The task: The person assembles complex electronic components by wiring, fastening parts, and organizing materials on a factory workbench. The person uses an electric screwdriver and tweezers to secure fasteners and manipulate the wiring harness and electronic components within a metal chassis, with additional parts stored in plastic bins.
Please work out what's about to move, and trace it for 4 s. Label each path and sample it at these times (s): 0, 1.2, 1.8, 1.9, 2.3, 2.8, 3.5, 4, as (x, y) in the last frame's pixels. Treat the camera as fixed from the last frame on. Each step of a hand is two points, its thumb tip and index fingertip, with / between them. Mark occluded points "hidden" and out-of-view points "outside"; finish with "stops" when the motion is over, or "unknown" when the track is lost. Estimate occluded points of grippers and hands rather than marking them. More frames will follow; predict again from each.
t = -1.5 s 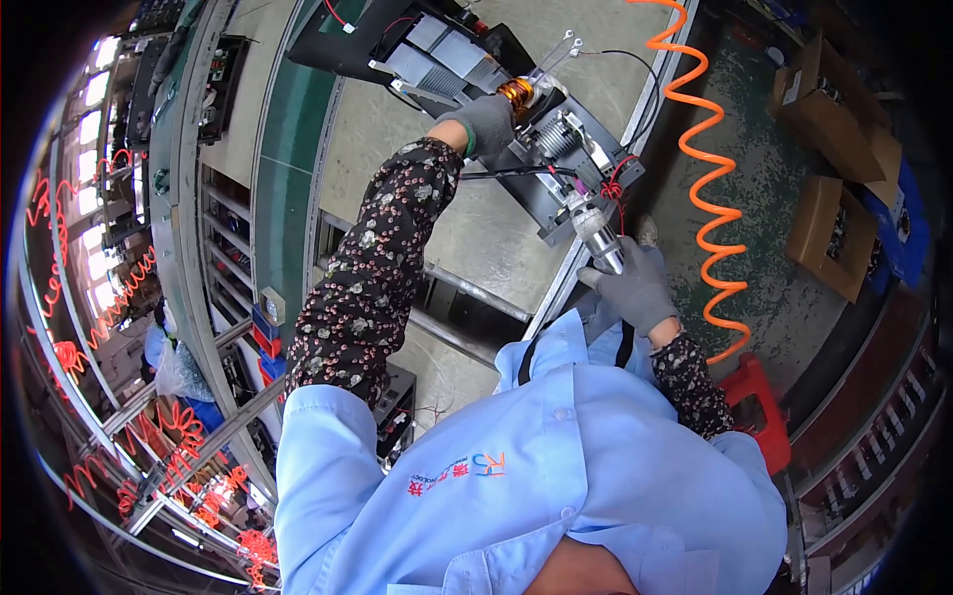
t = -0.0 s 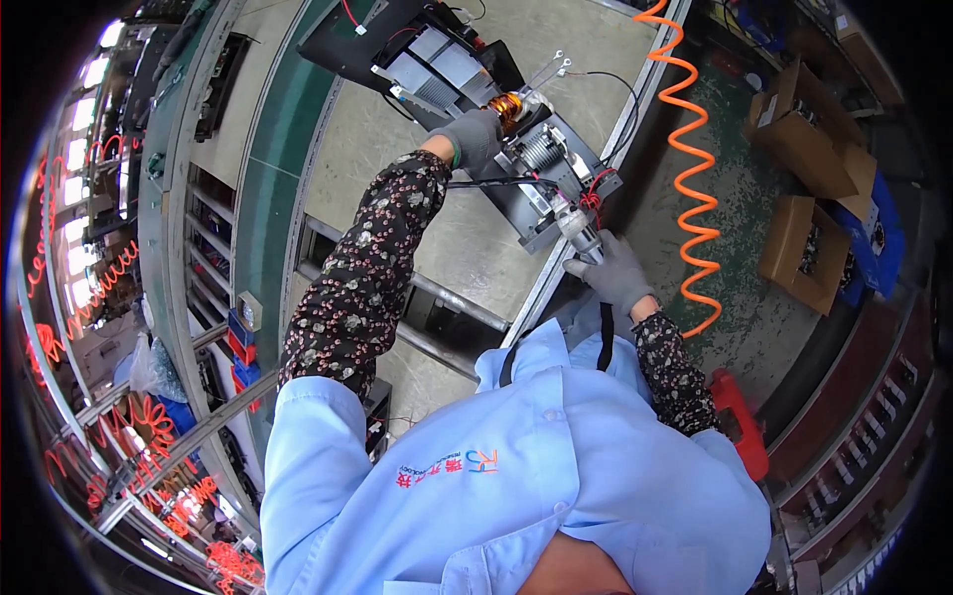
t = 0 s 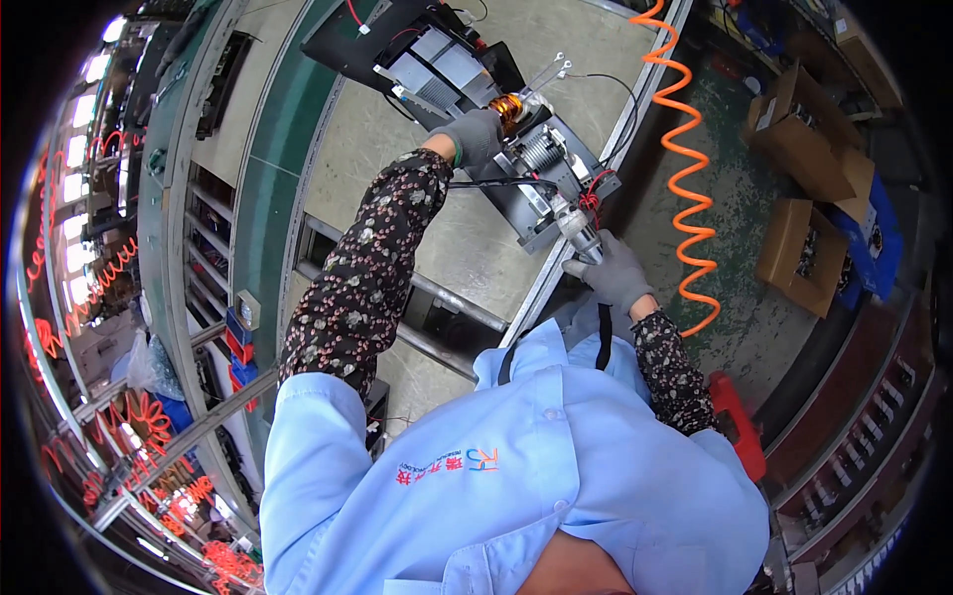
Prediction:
black metal chassis with copper coil and heat sinks: (476, 101) (509, 122) (517, 112) (518, 114) (526, 110) (506, 120) (473, 109) (460, 125)
silver pneumatic screwdriver: (581, 237) hidden hidden hidden hidden hidden (689, 71) (689, 71)
black pneumatic ratchet wrench: hidden (197, 37) (197, 37) (197, 37) outside outside (663, 217) (656, 224)
short steel wrench: (509, 146) hidden (139, 216) stops
left hand: (489, 145)/(490, 142) (163, 207)/(162, 216) (576, 235)/(577, 248) (582, 231)/(584, 241) (544, 236)/(544, 253) (460, 260)/(467, 277) (464, 254)/(448, 248) (507, 265)/(454, 232)
right hand: (567, 266)/(592, 245) (645, 69)/(649, 58) outside outside (234, 63)/(223, 67) outside (691, 239)/(650, 230) (666, 247)/(640, 229)

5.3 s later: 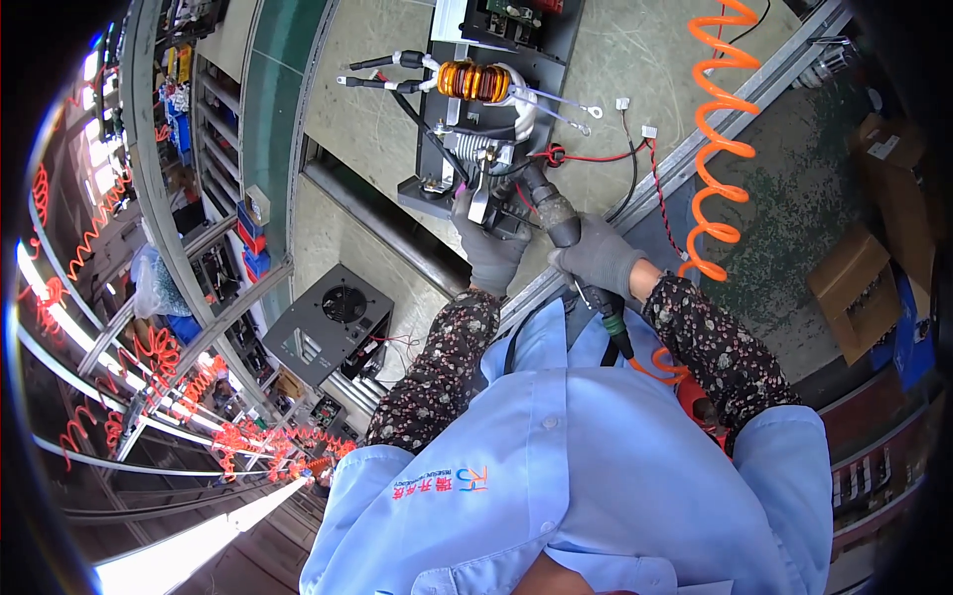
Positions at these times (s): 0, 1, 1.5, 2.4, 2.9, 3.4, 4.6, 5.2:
black metal chassis with copper coil and heat sinks: (491, 67) (489, 63) (510, 24) outside (538, 27) (515, 17) (500, 47) (508, 29)
black pneumatic ratchet wrench: (569, 238) (566, 228) (594, 227) hidden hidden hidden hidden hidden
long steel wrench: (94, 94) (94, 94) (94, 94) (94, 94) hidden (132, 74) (546, 199) (563, 200)
left hand: (527, 223)/(470, 192) (525, 221)/(466, 190) (537, 212)/(496, 179) (587, 212)/(552, 175) (577, 216)/(546, 173) (534, 197)/(487, 164) (508, 203)/(466, 176) (511, 195)/(473, 173)
right hand: (555, 259)/(562, 250) (554, 257)/(564, 245) (577, 244)/(581, 232) unknown

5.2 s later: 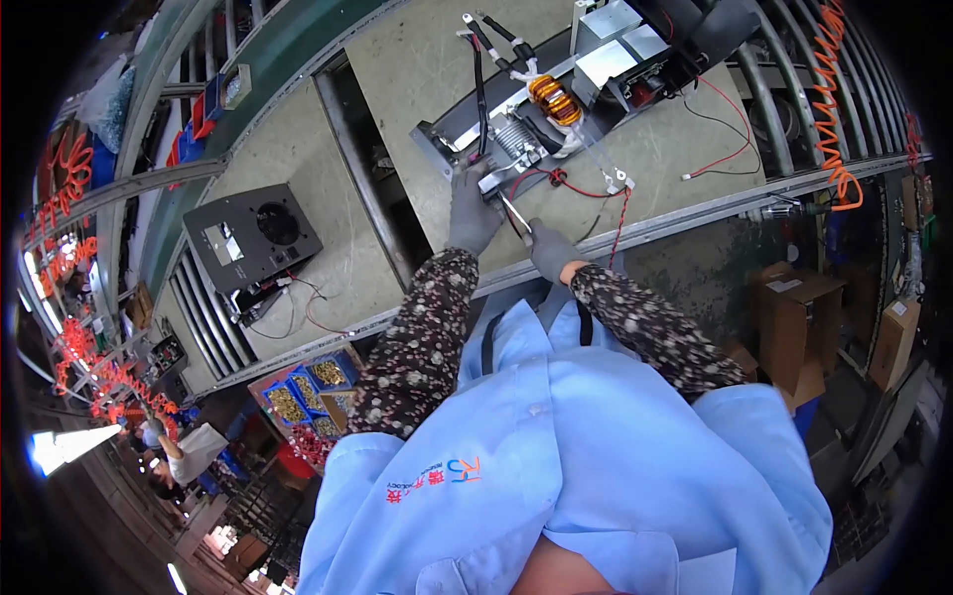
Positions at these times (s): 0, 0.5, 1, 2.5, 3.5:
black metal chassis with copper coil and heat sinks: (581, 86) (590, 84) (587, 80) (605, 98) (598, 76)
left hand: (501, 197)/(489, 164) (503, 201)/(493, 167) (504, 195)/(493, 161) (623, 191)/(613, 185) (579, 213)/(505, 190)
right hand: (524, 235)/(529, 231) (538, 248)/(546, 232) (528, 233)/(541, 224) unknown

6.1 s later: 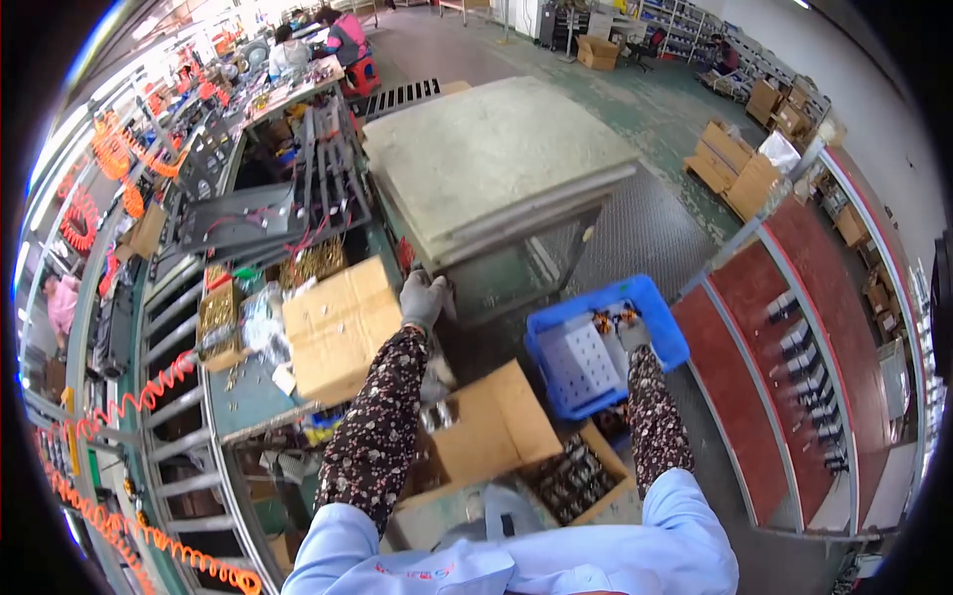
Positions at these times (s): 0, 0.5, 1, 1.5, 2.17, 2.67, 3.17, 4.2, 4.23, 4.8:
grey-green pallet board: (491, 146) (504, 148) (501, 153) (505, 167) (402, 356) outside outside outside outside outside
left hand: (454, 272)/(437, 267) (437, 237)/(414, 241) (430, 240)/(414, 245) (434, 258)/(432, 252) (352, 579)/(314, 531) outside outside outside outside outside
right hand: (631, 328)/(638, 326) (617, 161)/(648, 151) (626, 151)/(654, 150) (679, 214)/(699, 217) (424, 190)/(445, 181) (371, 372)/(390, 358) (216, 521)/(232, 511) outside outside outside

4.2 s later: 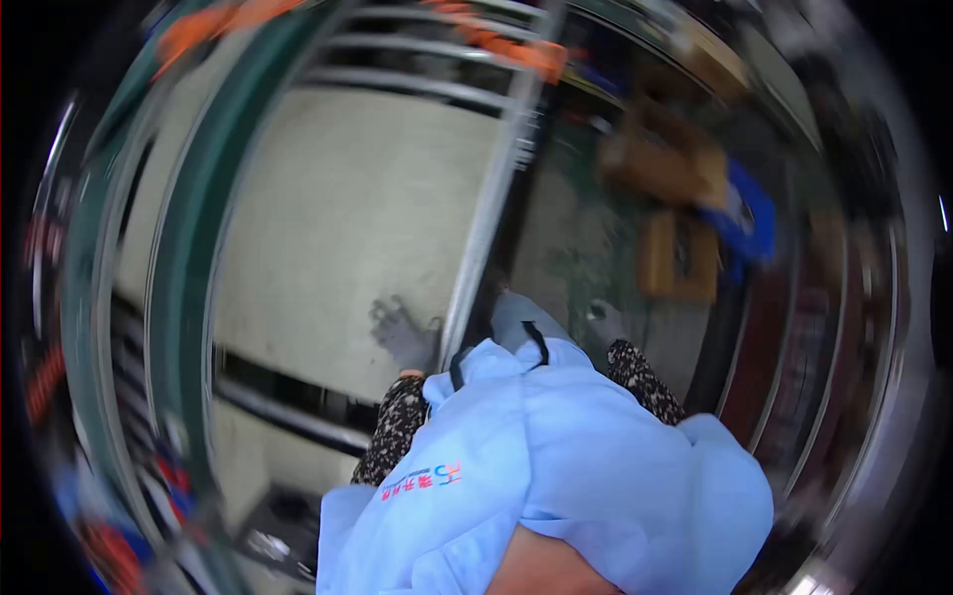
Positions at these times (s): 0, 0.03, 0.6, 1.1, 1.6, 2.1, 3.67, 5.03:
grey-green pallet board: (357, 231) (363, 234) (389, 247) stops
empty black metal chassis with fan and wires: outside outside outside outside outside outside outside (855, 317)
left hand: (433, 315)/(388, 291) (435, 321)/(392, 295) (411, 314)/(368, 302) (611, 316)/(593, 290) (551, 303)/(536, 299) (578, 172)/(565, 174) outside (825, 424)/(821, 448)
right hand: (585, 308)/(592, 299) (601, 338)/(609, 332) (577, 453)/(580, 454) (623, 421)/(624, 422) (627, 362)/(625, 365) (734, 248)/(732, 249) (790, 30)/(789, 28) (862, 188)/(852, 176)

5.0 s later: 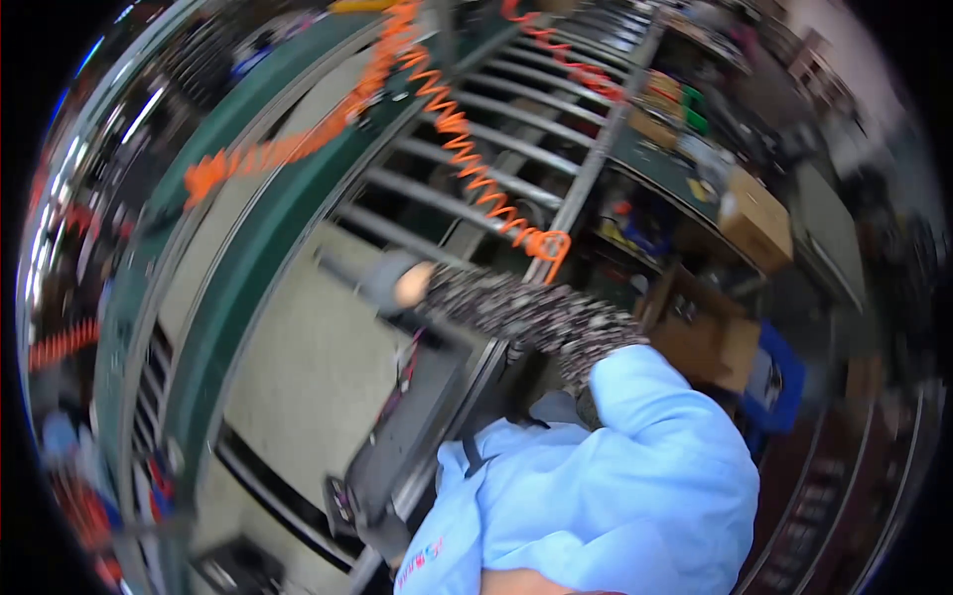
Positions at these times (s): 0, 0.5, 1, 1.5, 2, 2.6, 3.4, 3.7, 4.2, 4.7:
empty black metal chassis with fan and wires: (399, 416) (376, 392) (380, 375) (380, 375) (380, 375) (380, 375) hidden hidden hidden hidden
large blue plastic bin: (774, 379) (774, 379) (774, 379) (774, 379) (774, 379) (774, 379) (814, 405) (817, 393) (832, 405) (818, 398)
copper toroidal coil with leads: (833, 382) (833, 382) (833, 382) (833, 382) (833, 382) (833, 382) (839, 387) (874, 402) (831, 481) (827, 443)
white perforated foam sheet: (654, 366) (654, 366) (654, 366) (654, 366) (654, 366) (654, 366) (761, 390) (795, 385) (816, 401) (816, 401)
left hand: (382, 503)/(348, 499) (354, 456)/(342, 432) (609, 432)/(621, 434) (723, 436)/(718, 427) (739, 345)/(728, 331) (748, 391)/(744, 371) (751, 389)/(750, 377) (748, 380)/(743, 373) (770, 387)/(763, 382) (771, 371)/(769, 368)
right hand: (379, 297)/(379, 289) (388, 304)/(393, 286) (666, 525)/(663, 527) (621, 555)/(609, 563) (748, 504)/(744, 503) (788, 474)/(786, 476) (810, 404)/(813, 411) (836, 438)/(836, 437) (789, 523)/(785, 525) (797, 429)/(783, 439)

